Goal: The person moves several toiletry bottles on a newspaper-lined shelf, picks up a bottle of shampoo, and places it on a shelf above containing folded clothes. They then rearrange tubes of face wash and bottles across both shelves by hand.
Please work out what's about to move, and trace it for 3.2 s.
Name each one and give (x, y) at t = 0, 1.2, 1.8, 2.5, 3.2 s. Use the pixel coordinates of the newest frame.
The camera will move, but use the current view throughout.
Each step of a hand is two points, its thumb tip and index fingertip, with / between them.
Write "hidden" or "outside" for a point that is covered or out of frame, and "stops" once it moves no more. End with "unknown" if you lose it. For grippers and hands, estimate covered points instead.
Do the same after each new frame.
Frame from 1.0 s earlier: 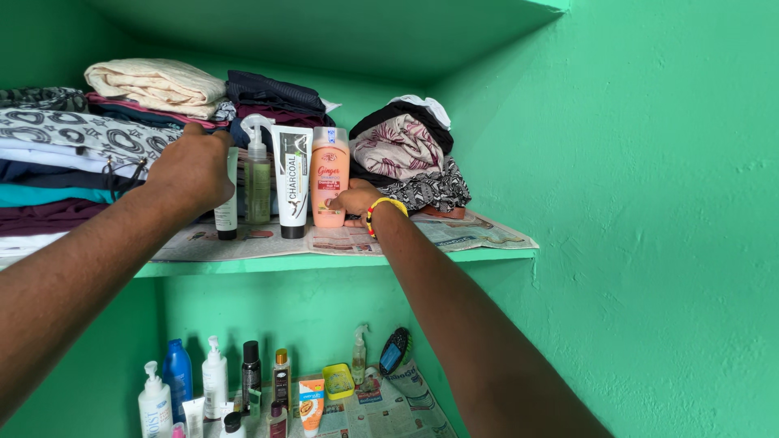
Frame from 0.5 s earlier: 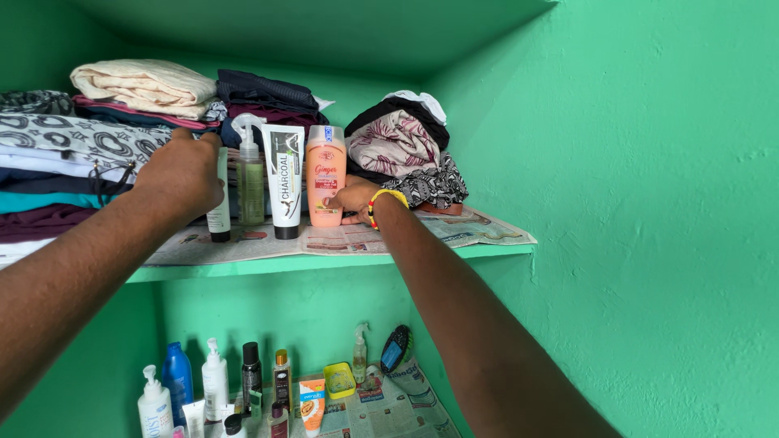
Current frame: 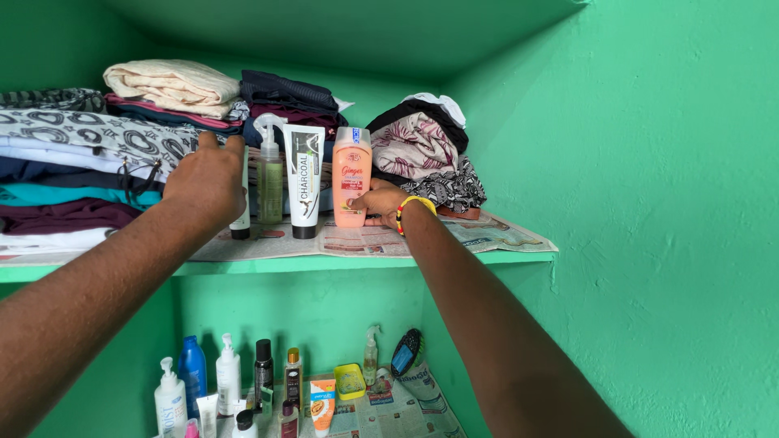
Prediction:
left hand: (237, 195)/(231, 152) (292, 157)/(272, 101) (310, 206)/(287, 176) (306, 206)/(297, 191) (285, 223)/(267, 189)
right hand: (346, 205)/(346, 192) (346, 208)/(352, 197) (350, 207)/(349, 194) (346, 205)/(349, 196) (355, 229)/(375, 207)

